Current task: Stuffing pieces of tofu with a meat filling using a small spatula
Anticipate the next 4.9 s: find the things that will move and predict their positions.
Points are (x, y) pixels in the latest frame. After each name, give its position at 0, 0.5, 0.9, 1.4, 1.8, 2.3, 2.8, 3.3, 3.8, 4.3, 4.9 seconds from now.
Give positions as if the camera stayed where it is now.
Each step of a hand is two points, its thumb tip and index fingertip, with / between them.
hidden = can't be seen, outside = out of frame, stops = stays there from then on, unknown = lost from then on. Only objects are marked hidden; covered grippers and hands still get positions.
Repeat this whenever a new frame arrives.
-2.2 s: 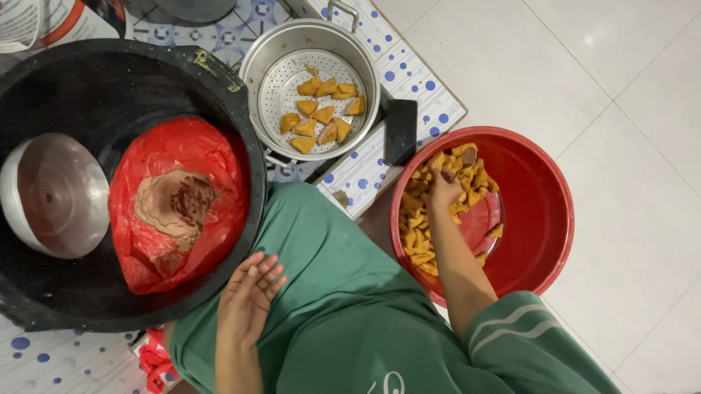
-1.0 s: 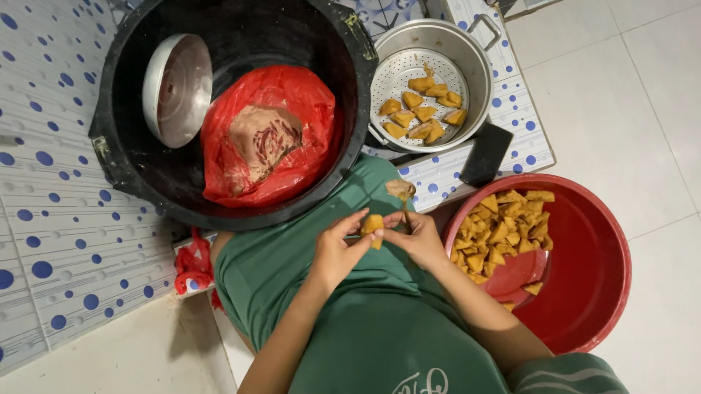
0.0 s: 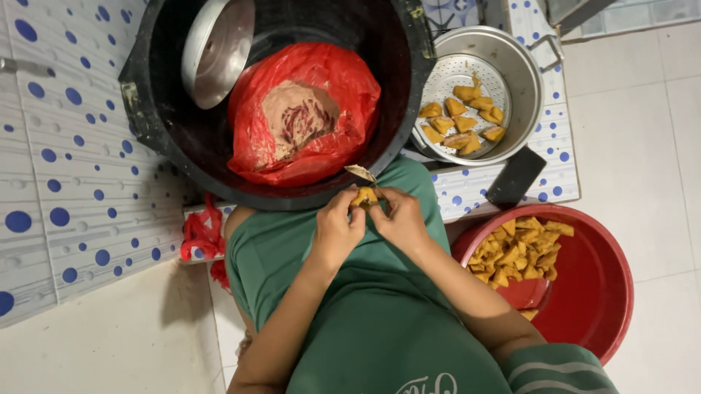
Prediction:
small yellow spoon (spatula): (368, 178) (336, 153) (313, 120) (308, 119) (303, 118) (297, 116) (327, 159) (361, 188) (367, 180) (367, 194) (367, 175)
fried tofu piece: (365, 197) (337, 182) (295, 160) (286, 154) (282, 157) (276, 153) (310, 160) (323, 188) (328, 172) (346, 183) (345, 186)
left hand: (355, 204)/(359, 192) (326, 184)/(323, 181) (290, 168)/(285, 162) (287, 165)/(281, 156) (283, 167)/(277, 158) (273, 159)/(270, 158) (304, 165)/(304, 163) (311, 189)/(315, 186) (323, 183)/(314, 174) (345, 192)/(337, 185) (339, 191)/(332, 187)
right hand: (374, 205)/(371, 197) (348, 178)/(341, 172) (328, 134)/(328, 135) (312, 126)/(306, 121) (301, 128)/(304, 135) (324, 117)/(313, 115) (359, 175)/(340, 159) (396, 202)/(376, 188) (394, 200)/(378, 188) (395, 200)/(382, 200) (395, 192)/(381, 184)

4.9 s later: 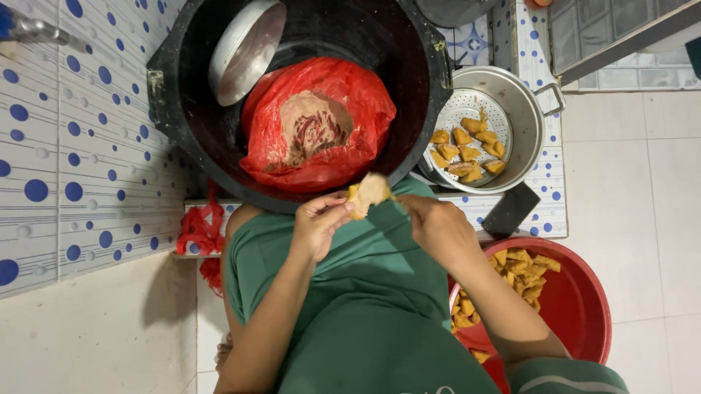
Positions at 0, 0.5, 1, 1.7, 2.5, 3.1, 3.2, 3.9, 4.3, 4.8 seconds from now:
small yellow spoon (spatula): (383, 193) (378, 208) (403, 218) (378, 167) (331, 139) (307, 125) (296, 112) (342, 190) (382, 188) (364, 213)
fried tofu piece: (358, 201) (362, 203) (356, 208) (351, 211) (284, 191) (278, 180) (278, 172) (318, 185) (310, 184) (343, 199)
left hand: (352, 205)/(345, 201) (352, 204)/(351, 204) (340, 207)/(344, 206) (345, 212)/(340, 205) (277, 199)/(272, 194) (270, 187)/(269, 185) (270, 177)/(269, 177) (308, 184)/(307, 187) (299, 186)/(298, 185) (339, 210)/(332, 204)
right hand: (410, 212)/(396, 203) (404, 225)/(392, 214) (427, 238)/(415, 226) (409, 190)/(397, 177) (318, 135)/(316, 129) (309, 118)/(318, 119) (312, 119)/(312, 122) (377, 206)/(357, 191) (421, 212)/(401, 195) (395, 229)/(380, 220)

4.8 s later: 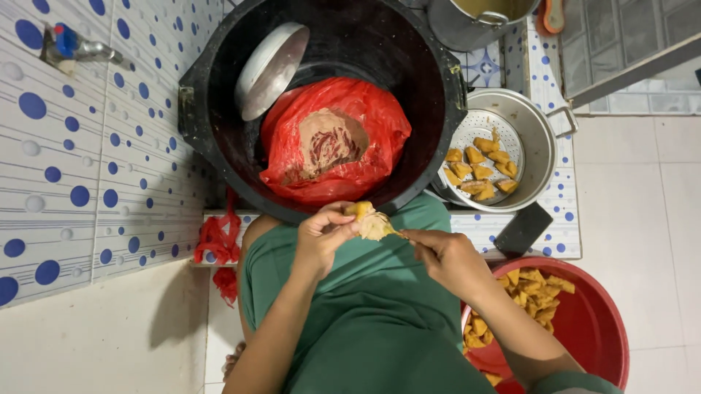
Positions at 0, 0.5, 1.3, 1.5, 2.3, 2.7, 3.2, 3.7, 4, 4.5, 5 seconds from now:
small yellow spoon (spatula): (384, 229) (405, 236) (421, 255) (427, 245) (457, 211) (522, 146) (567, 250) (512, 291) (590, 303) (472, 248) (443, 225)
fried tofu piece: (363, 214) (366, 222) (385, 239) (388, 247) (429, 241) (504, 166) (501, 172) stops
fried tofu piece: hidden hidden hidden hidden hidden hidden hidden hidden (552, 295) (436, 248) (408, 246)
left hand: (358, 225)/(351, 219) (359, 228)/(356, 221) (381, 244)/(378, 233) (383, 253)/(381, 243) (409, 232)/(421, 235) (394, 221)/(399, 217) (394, 229)/(398, 224) (403, 247)/(407, 238) (409, 254)/(410, 243) (431, 249)/(428, 232) (400, 243)/(409, 228)
right hand: (414, 245)/(399, 236) (436, 255)/(422, 247) (454, 273)/(437, 263) (456, 266)/(441, 257) (452, 255)/(453, 231) (509, 175)/(515, 170) (537, 253)/(542, 257) (488, 290)/(493, 290) (546, 289)/(560, 295) (429, 261)/(447, 245) (411, 248)/(417, 242)

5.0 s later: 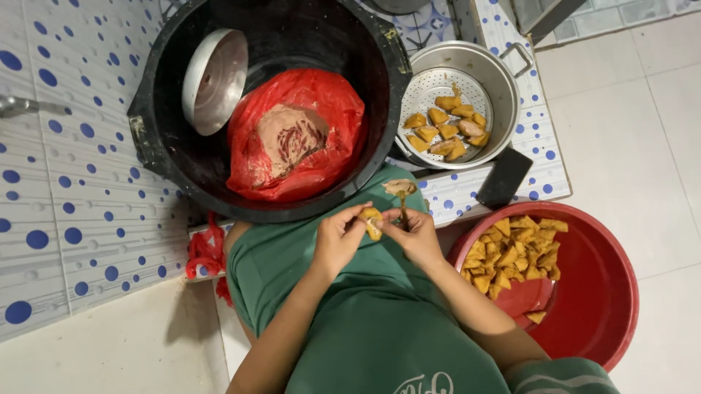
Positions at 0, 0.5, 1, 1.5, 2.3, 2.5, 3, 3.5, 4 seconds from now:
small yellow spoon (spatula): (402, 194) (379, 186) (325, 154) (310, 149) (294, 144) (290, 138) (314, 175) (342, 191) (325, 186)
fried tofu piece: (371, 222) (355, 215) (316, 190) (264, 180) (253, 181) (259, 179) (298, 178) (304, 192) (302, 186)
left hand: (364, 221)/(369, 204) (357, 215)/(353, 195) (307, 190)/(305, 187) (261, 185)/(256, 182) (247, 184)/(245, 183) (253, 180)/(252, 181) (288, 180)/(289, 180) (292, 195)/(297, 192) (297, 186)/(293, 184)
right hand: (375, 224)/(380, 216) (361, 215)/(363, 209) (321, 184)/(322, 183) (306, 144)/(307, 145) (312, 136)/(315, 140) (316, 139)/(310, 140) (341, 186)/(323, 172) (377, 204)/(353, 191) (351, 195)/(331, 189)

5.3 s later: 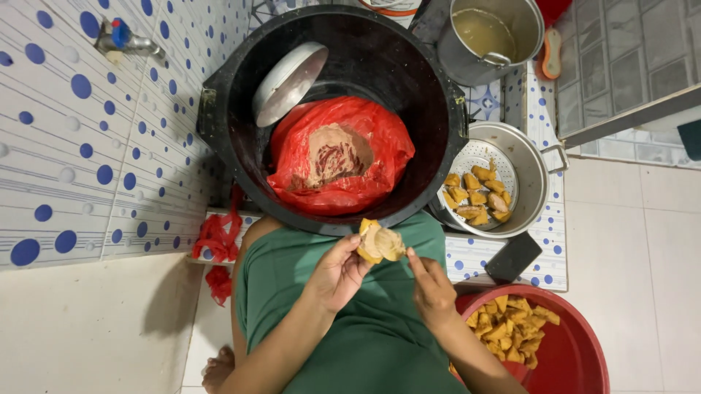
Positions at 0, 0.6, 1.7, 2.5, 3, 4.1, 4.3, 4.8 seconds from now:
small yellow spoon (spatula): (398, 250) (404, 250) (421, 240) (502, 162) (533, 215) (530, 323) (541, 333) (541, 278)
fried tofu piece: (370, 241) (374, 244) (367, 263) (478, 181) (459, 159) stops
left hand: (358, 238)/(364, 234) (365, 242)/(366, 235) (370, 257)/(373, 250) (377, 231)/(383, 230) (367, 228)/(373, 226) (383, 247)/(390, 244) (382, 249)/(388, 245) (428, 281)/(432, 265)
right hand: (413, 267)/(413, 254) (435, 272)/(418, 259) (445, 258)/(433, 246) (483, 182)/(491, 182) (507, 224)/(513, 219) (511, 301)/(509, 314) (517, 311)/(519, 317) (509, 282)/(513, 279)

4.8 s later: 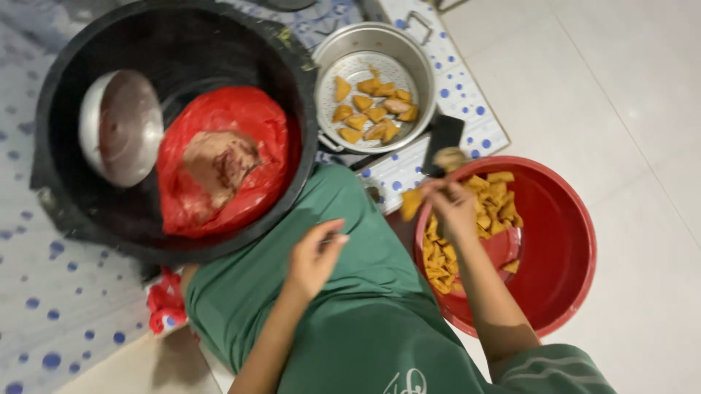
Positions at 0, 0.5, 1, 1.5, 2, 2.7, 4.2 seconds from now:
small yellow spoon (spatula): (448, 165) (352, 196) (333, 203) (293, 197) (234, 159) hidden (239, 185)
fried tofu piece: (412, 204) (334, 235) (319, 238) (291, 231) (233, 211) (192, 213) (208, 190)
left hand: (342, 239)/(338, 222) (339, 247)/(325, 224) (313, 243)/(318, 225) (289, 233)/(283, 229) (229, 218)/(225, 214) (191, 219)/(186, 217) (202, 195)/(205, 196)
right hand: (422, 188)/(426, 183) (334, 245)/(339, 224) (330, 238)/(328, 230) (309, 225)/(296, 221) (252, 177)/(247, 170) (241, 166)/(241, 165) (274, 190)/(247, 180)

